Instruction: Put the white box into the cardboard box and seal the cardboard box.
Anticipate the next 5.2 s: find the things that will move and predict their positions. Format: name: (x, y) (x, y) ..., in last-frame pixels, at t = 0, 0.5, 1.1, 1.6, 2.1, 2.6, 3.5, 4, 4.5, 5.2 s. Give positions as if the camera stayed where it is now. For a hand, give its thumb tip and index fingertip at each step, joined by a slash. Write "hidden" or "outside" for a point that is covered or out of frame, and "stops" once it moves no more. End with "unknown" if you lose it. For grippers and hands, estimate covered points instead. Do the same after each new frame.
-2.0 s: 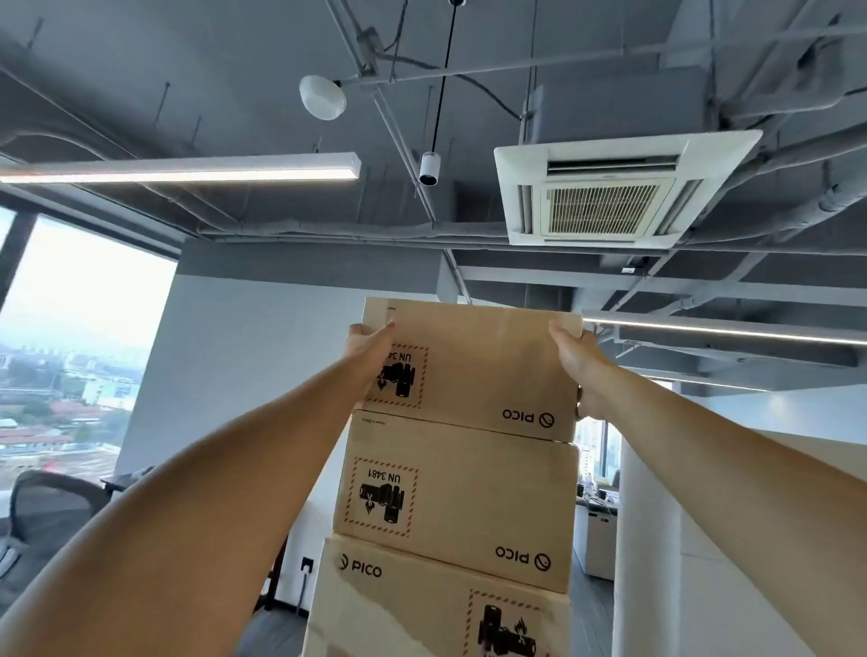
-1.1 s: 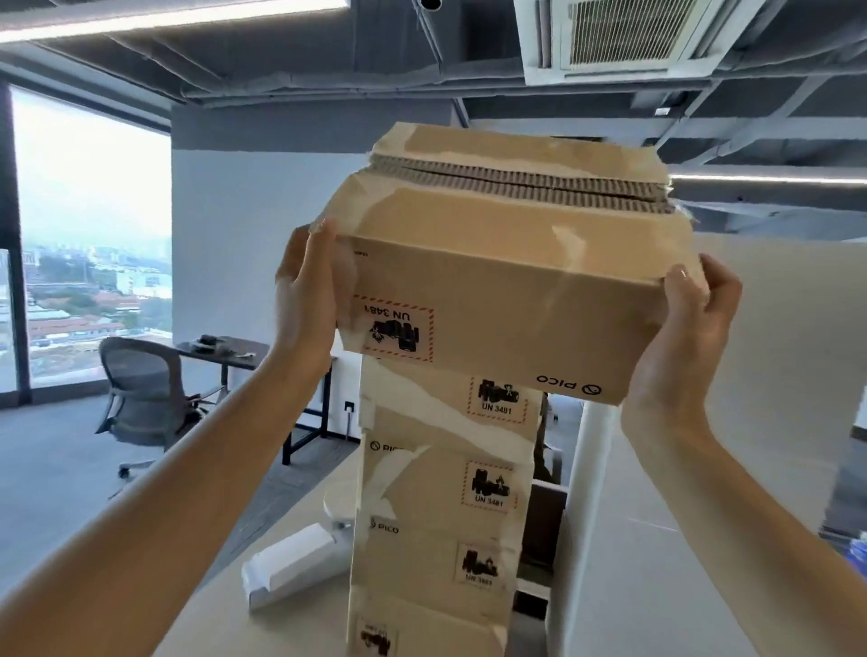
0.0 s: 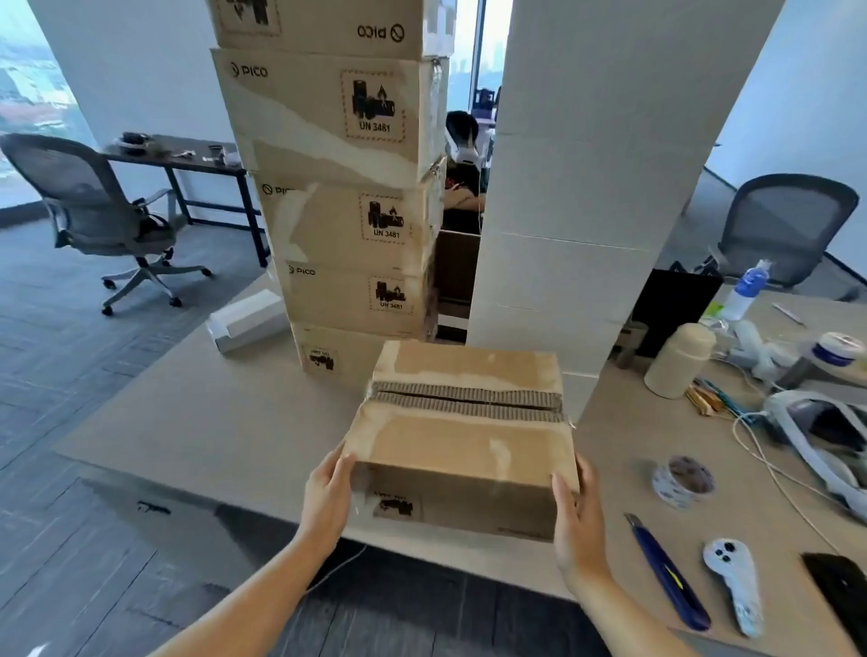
brown cardboard box: (463, 436) (459, 455) (453, 482) (446, 492) (447, 488) (449, 471) (466, 476) (463, 476) (451, 477) (453, 493)
left hand: (352, 450)/(362, 439) (358, 433)/(368, 443) (386, 528)/(396, 456) (380, 472)/(378, 475) (425, 426)/(441, 398) (422, 353)/(440, 329) (430, 448)/(432, 375) (441, 438)/(451, 416) (364, 378)/(385, 346) (372, 430)/(376, 436)
right hand: (557, 470)/(566, 446) (576, 465)/(546, 471) (516, 549)/(528, 481) (508, 557)/(514, 514) (481, 488)/(477, 487) (452, 475)/(463, 452) (546, 448)/(528, 381) (531, 427)/(525, 386) (531, 439)/(526, 388) (539, 442)/(528, 406)

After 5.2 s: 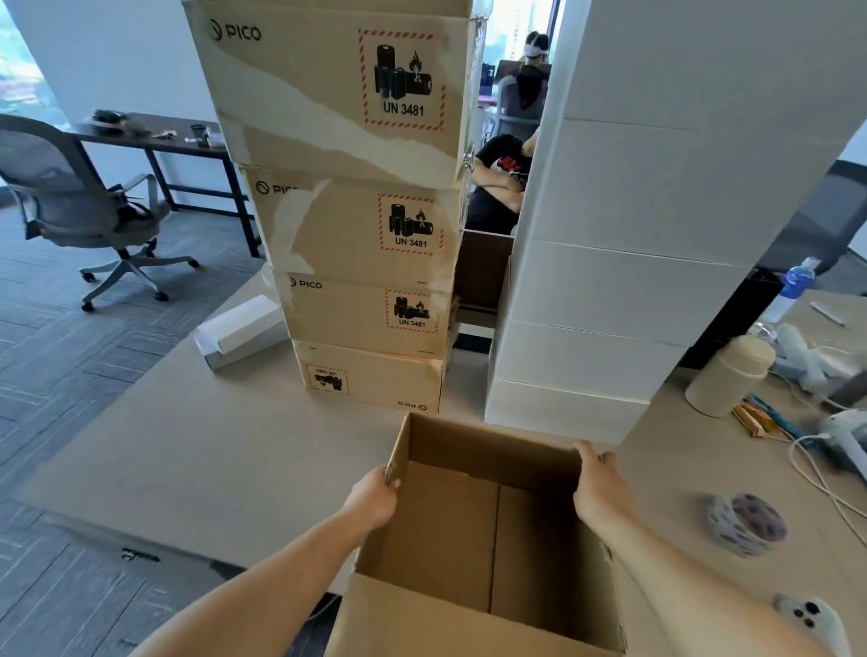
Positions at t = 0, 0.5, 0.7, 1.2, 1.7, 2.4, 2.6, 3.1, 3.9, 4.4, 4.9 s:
brown cardboard box: (488, 542) (504, 495) (496, 487) hidden hidden hidden hidden hidden (521, 563) stops
white box: hidden hidden outside outside outside outside outside outside (608, 246) (526, 435) (518, 452)
left hand: (396, 476)/(400, 480) (420, 442)/(420, 452) (426, 432)/(419, 439) (621, 154)/(576, 156) outside outside outside outside (487, 245)/(417, 151) (461, 426)/(426, 360) (460, 450)/(429, 400)
right hand: (595, 490)/(577, 443) (597, 459)/(618, 418) (580, 468)/(598, 431) (674, 189)/(665, 169) outside outside outside outside (725, 273)/(807, 197) (590, 456)/(632, 410) (566, 483)/(598, 450)

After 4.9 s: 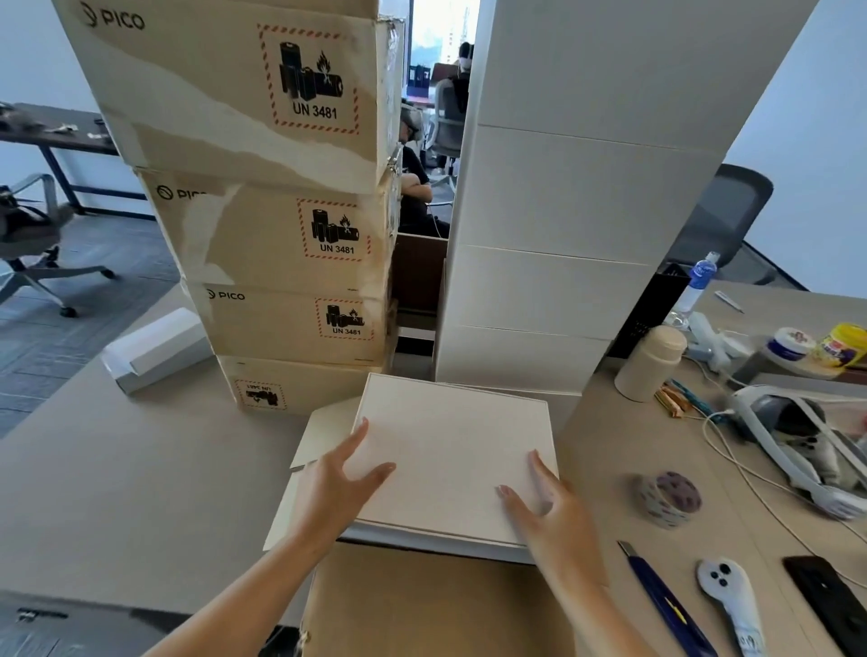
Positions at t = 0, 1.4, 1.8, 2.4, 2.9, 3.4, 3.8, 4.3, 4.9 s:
brown cardboard box: (436, 569) (441, 524) (445, 538) (443, 532) (438, 556) (434, 535) (442, 507) (447, 525) (447, 517)
white box: (450, 461) (448, 481) stops
left hand: (396, 461)/(363, 412) (304, 428)/(277, 421) (357, 404)/(358, 409) (430, 491)/(420, 449) outside/(419, 560) (406, 538)/(405, 531) (409, 491)/(416, 453) (408, 524)/(413, 482) (377, 399)/(375, 411)
right hand: (501, 484)/(532, 447) (575, 488)/(588, 506) (593, 446)/(589, 446) (466, 500)/(493, 458) outside/(434, 575) (467, 554)/(479, 547) (479, 511)/(486, 462) (484, 546)/(490, 502) (532, 429)/(537, 437)

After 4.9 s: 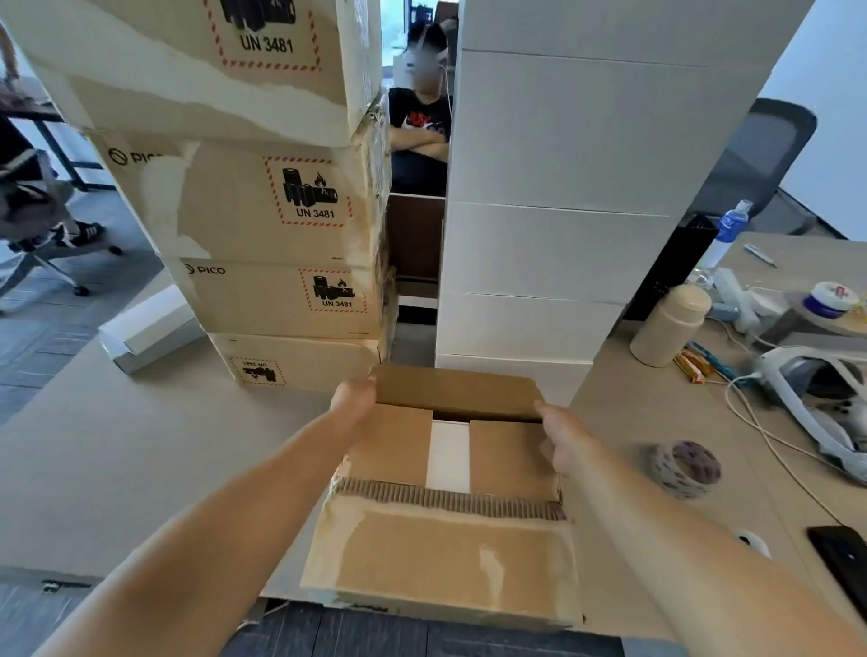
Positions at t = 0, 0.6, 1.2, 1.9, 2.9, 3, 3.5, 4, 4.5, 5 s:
roll of clear packing tape: (684, 469) (684, 469) (684, 469) (696, 464) (667, 443) (667, 428) (533, 389) (407, 454) (394, 464) (390, 458)
left hand: (372, 373)/(372, 386) (356, 346)/(384, 383) (409, 464)/(423, 440) (642, 426)/(640, 412) (657, 452)/(656, 431) (665, 430)/(647, 403) (515, 379)/(508, 368) (335, 434)/(354, 434) (313, 433)/(349, 451) (318, 451)/(325, 455)
right hand: (537, 401)/(544, 409) (588, 378)/(538, 394) (499, 473)/(492, 438) (704, 468)/(688, 453) (694, 439)/(676, 423) (693, 422)/(674, 407) (557, 393)/(546, 389) (415, 441)/(412, 452) (396, 447)/(394, 462) (373, 497)/(380, 425)

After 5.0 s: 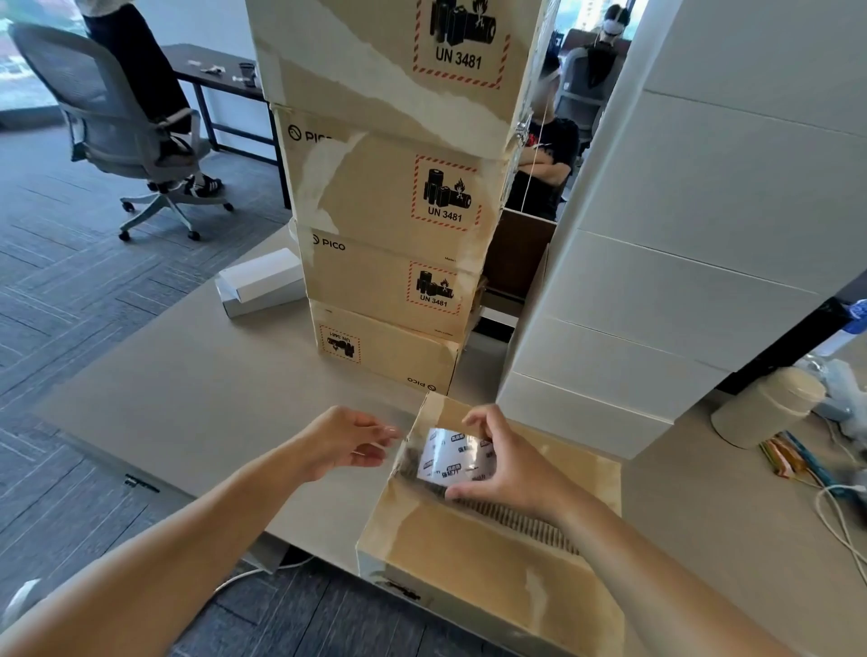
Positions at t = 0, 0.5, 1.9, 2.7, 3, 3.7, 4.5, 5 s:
roll of clear packing tape: (455, 459) (452, 467) (482, 481) (483, 484) (483, 484) (477, 480) (483, 485) (493, 484)
left hand: (392, 433)/(395, 438) (390, 422)/(385, 428) (350, 417)/(344, 431) (362, 429)/(359, 443) (376, 450)/(378, 466) (374, 429)/(384, 418) (399, 453)/(416, 490) (454, 500)/(422, 426)
right hand: (442, 491)/(460, 426) (446, 504)/(460, 432) (443, 480)/(463, 443) (444, 485)/(472, 456) (444, 484)/(469, 450) (442, 482)/(467, 444) (444, 485)/(472, 436) (486, 493)/(480, 438)

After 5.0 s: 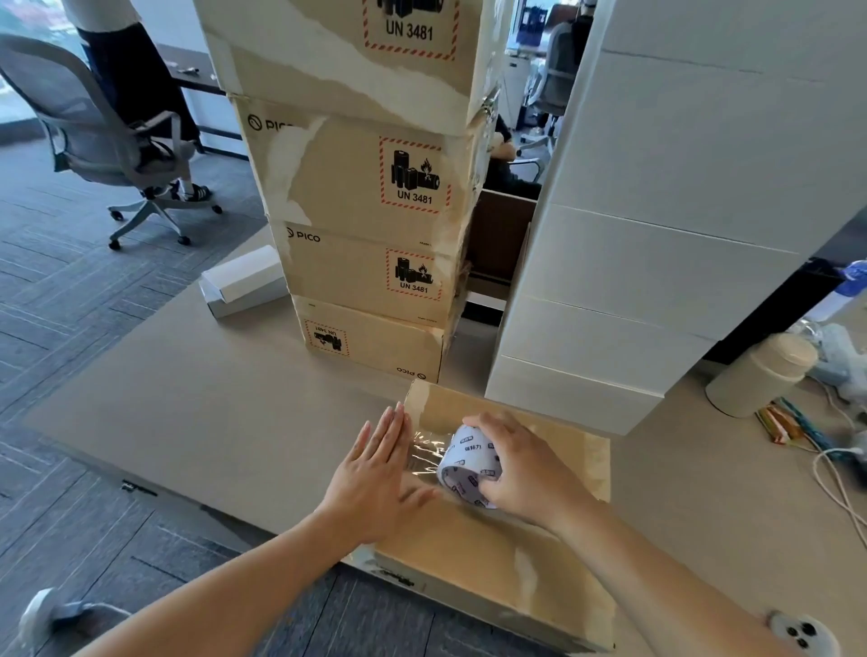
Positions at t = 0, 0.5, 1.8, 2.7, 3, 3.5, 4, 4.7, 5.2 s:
roll of clear packing tape: (471, 466) (467, 465) (526, 479) (512, 478) (520, 476) (564, 485) (599, 509) (588, 506) (603, 503)
left hand: (440, 486)/(407, 414) (443, 501)/(422, 421) (449, 504)/(445, 441) (481, 528)/(470, 442) (508, 545)/(469, 436) (501, 533)/(482, 462) (499, 526)/(494, 463) (584, 576)/(545, 476) (583, 575)/(543, 467)
right hand: (470, 477)/(463, 422) (465, 477)/(459, 419) (532, 486)/(518, 428) (502, 487)/(501, 429) (510, 497)/(528, 418) (549, 501)/(561, 439) (593, 512)/(586, 440) (585, 507)/(583, 432) (598, 527)/(615, 463)

